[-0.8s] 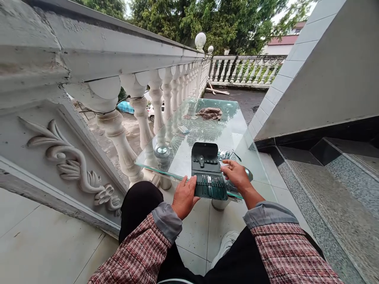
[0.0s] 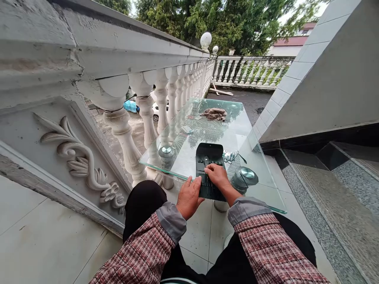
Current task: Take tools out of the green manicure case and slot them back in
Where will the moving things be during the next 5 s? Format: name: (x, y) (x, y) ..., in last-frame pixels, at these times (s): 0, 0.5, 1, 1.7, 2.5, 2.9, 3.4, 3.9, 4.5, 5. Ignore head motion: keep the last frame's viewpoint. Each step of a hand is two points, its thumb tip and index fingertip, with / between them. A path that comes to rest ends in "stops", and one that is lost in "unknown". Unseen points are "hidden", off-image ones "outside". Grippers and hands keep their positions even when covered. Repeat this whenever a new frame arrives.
slim metal manicure tool: (203, 171) (203, 171) (203, 173) (202, 171) (203, 172) (205, 171) (213, 183) (211, 186) hidden hidden
green-handled manicure tool: hidden hidden hidden hidden hidden hidden hidden hidden (246, 166) (239, 177)
right hand: (206, 170)/(205, 172) (208, 171)/(207, 174) (208, 173)/(207, 176) (206, 169)/(206, 173) (207, 172)/(207, 176) (209, 169)/(209, 172) (213, 187)/(215, 187) (210, 194)/(213, 190) (246, 170)/(244, 167) (239, 175)/(239, 177)

